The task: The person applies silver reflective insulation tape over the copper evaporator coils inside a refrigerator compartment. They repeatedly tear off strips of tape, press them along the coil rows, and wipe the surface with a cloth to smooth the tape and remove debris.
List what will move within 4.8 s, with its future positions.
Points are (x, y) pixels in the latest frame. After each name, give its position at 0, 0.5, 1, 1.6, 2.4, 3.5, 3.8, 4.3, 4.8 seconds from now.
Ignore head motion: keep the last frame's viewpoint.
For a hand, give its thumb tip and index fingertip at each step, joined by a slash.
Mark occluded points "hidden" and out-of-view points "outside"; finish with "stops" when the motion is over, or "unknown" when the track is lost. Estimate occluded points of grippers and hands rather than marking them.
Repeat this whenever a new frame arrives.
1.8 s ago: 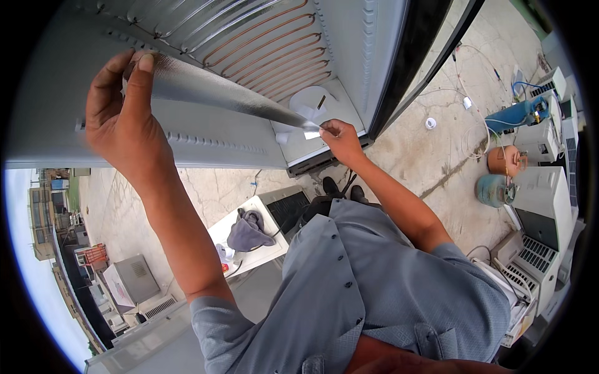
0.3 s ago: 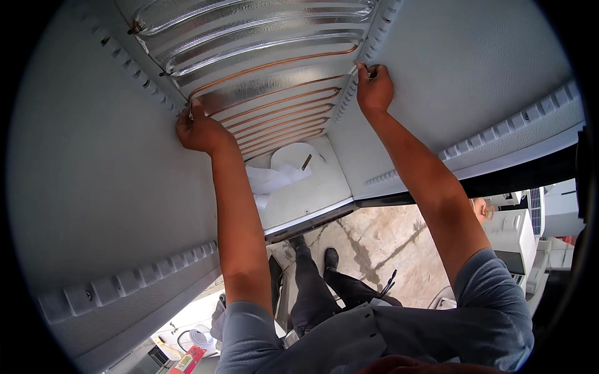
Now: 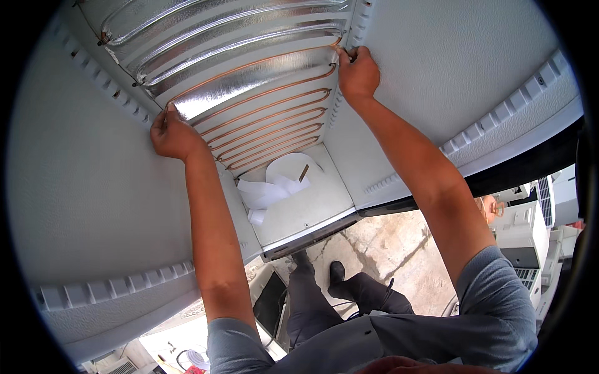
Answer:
silver foil tape strip: (251, 78) (244, 66) (249, 60) (252, 62) (252, 67) (253, 74) (252, 74) (256, 76) (254, 79)
left hand: (170, 104)/(166, 109) (173, 98)/(161, 102) (176, 98)/(163, 102) (178, 92)/(163, 100) (177, 93)/(165, 102) (176, 97)/(162, 105) (177, 100)/(162, 105) stops
right hand: (339, 51)/(350, 59) (335, 46)/(345, 53) (334, 44)/(346, 52) (334, 43)/(347, 52) (337, 44)/(348, 50) (327, 72)/(330, 51) (328, 68)/(326, 48) (298, 72)/(288, 53) (271, 82)/(256, 63)

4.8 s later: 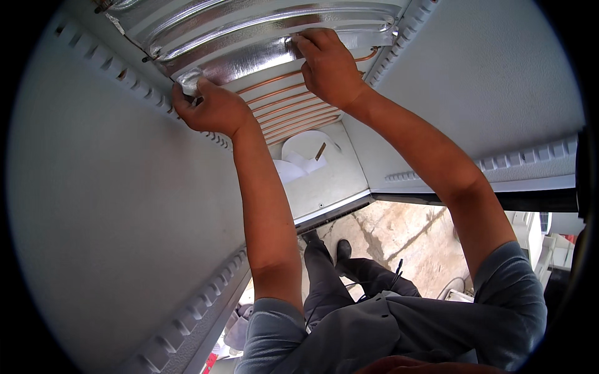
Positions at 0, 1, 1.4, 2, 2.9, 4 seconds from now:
silver foil tape strip: (279, 52) (289, 46) (289, 49) (282, 53) (288, 56) (288, 56)
left hand: (199, 80)/(179, 81) (206, 91)/(180, 92) (198, 92)/(200, 90) (192, 93)/(198, 81) (252, 156)/(253, 151) (255, 66)/(255, 51)
right hand: (312, 61)/(297, 38) (265, 81)/(248, 54) (257, 84)/(237, 59) (223, 97)/(202, 73) (230, 90)/(217, 71) (366, 47)/(365, 33)

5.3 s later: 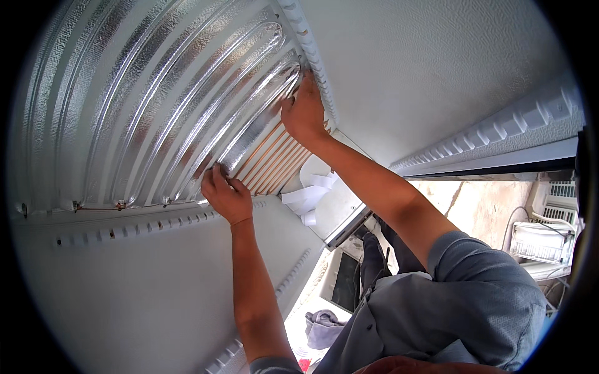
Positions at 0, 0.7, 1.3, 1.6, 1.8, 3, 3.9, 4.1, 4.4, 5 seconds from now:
left hand: (228, 180)/(217, 164) (243, 137)/(249, 137) (235, 141)/(240, 137) (237, 137)/(242, 134) (236, 139)/(242, 136) (210, 178)/(216, 175) (210, 174)/(215, 171) (208, 176)/(213, 174) (201, 184)/(206, 181) (201, 187)/(206, 181)
right hand: (290, 96)/(309, 71) (273, 99)/(273, 108) (290, 81)/(287, 88) (290, 85)/(289, 89) (289, 92)/(291, 92) (228, 157)/(227, 162) (283, 88)/(283, 88) (288, 84)/(286, 84) (300, 75)/(300, 75) (301, 79)/(296, 77)

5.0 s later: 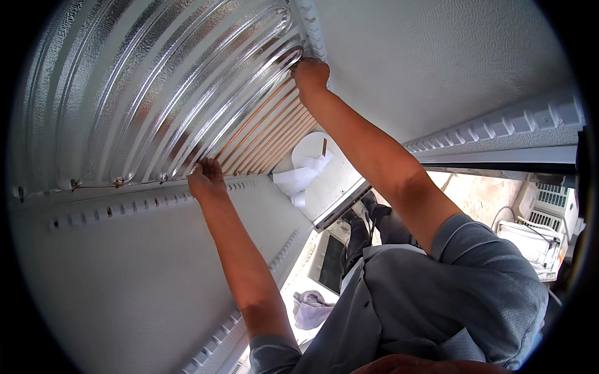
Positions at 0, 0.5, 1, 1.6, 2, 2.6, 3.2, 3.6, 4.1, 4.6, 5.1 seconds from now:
grey cloth: (311, 309) (311, 309) (311, 309) (311, 309) (311, 309) (311, 309) (311, 309) (311, 309) (311, 309) (308, 305) (296, 119)
left hand: (195, 167)/(200, 161) (213, 169)/(216, 163) (333, 262)/(335, 259) (336, 234)/(339, 232) (231, 180)/(225, 182) (200, 168)/(200, 166) (199, 169)/(201, 165) (321, 197)/(323, 193) (322, 313)/(322, 326) (322, 306)/(317, 308) outside
right hand: (299, 65)/(294, 62) (251, 120)/(247, 114) (222, 143)/(213, 144) (204, 172)/(208, 166) (220, 162)/(224, 153) (214, 145)/(211, 141) (204, 155)/(200, 153) (200, 157)/(192, 163) (202, 168)/(192, 163) (307, 284)/(300, 270) (310, 96)/(313, 95)

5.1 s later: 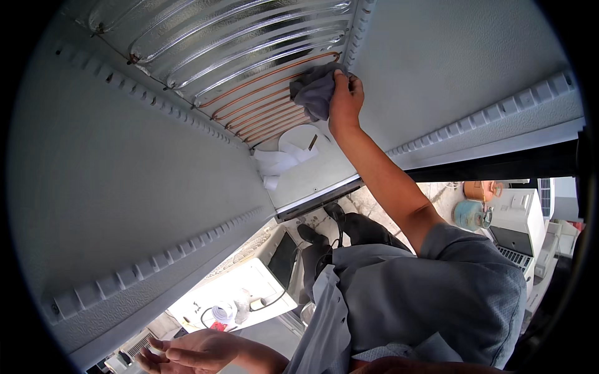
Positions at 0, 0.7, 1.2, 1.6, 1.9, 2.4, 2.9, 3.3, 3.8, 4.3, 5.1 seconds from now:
grey cloth: (316, 90) (269, 75) (221, 105) (307, 62) (336, 55) (337, 56) (303, 65) (232, 90) (222, 111) (282, 72) (270, 88)
left hand: (170, 346)/(137, 361) (118, 312)/(93, 323) (120, 308)/(94, 318) (119, 301)/(100, 323) (118, 293)/(99, 311) (117, 296)/(101, 309) (122, 307)/(98, 325) (125, 305)/(102, 323) (122, 302)/(106, 313) (118, 295)/(98, 309) (126, 293)/(104, 310)
right hand: (342, 71)/(342, 75) (256, 67)/(268, 68) (208, 93)/(217, 95) (318, 48)/(324, 54) (341, 43)/(346, 48) (337, 45)/(347, 44) (307, 49)/(318, 57) (234, 75)/(246, 79) (196, 98)/(210, 98) (296, 52)/(299, 58) (263, 71)/(269, 72)

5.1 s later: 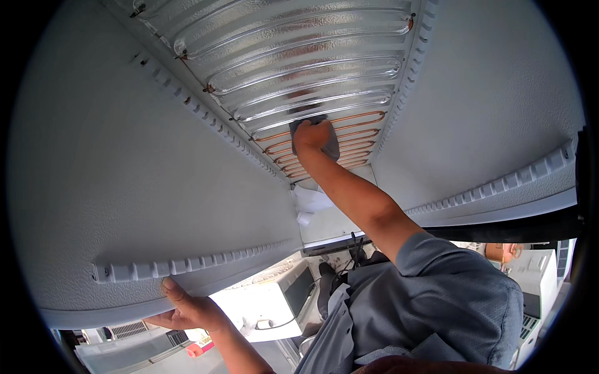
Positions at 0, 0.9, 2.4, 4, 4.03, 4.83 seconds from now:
grey cloth: (316, 137) (267, 153) (251, 314) hidden hidden (260, 300)
left hand: (165, 282)/(132, 290) (169, 274)/(130, 280) (260, 316)/(237, 316) (335, 321)/(332, 320) (335, 321)/(331, 320) (309, 220)/(295, 206)
right hand: (311, 120)/(316, 122) (263, 131)/(264, 133) (338, 230)/(341, 233) (299, 209)/(304, 205) (295, 207)/(300, 202) (330, 211)/(330, 206)

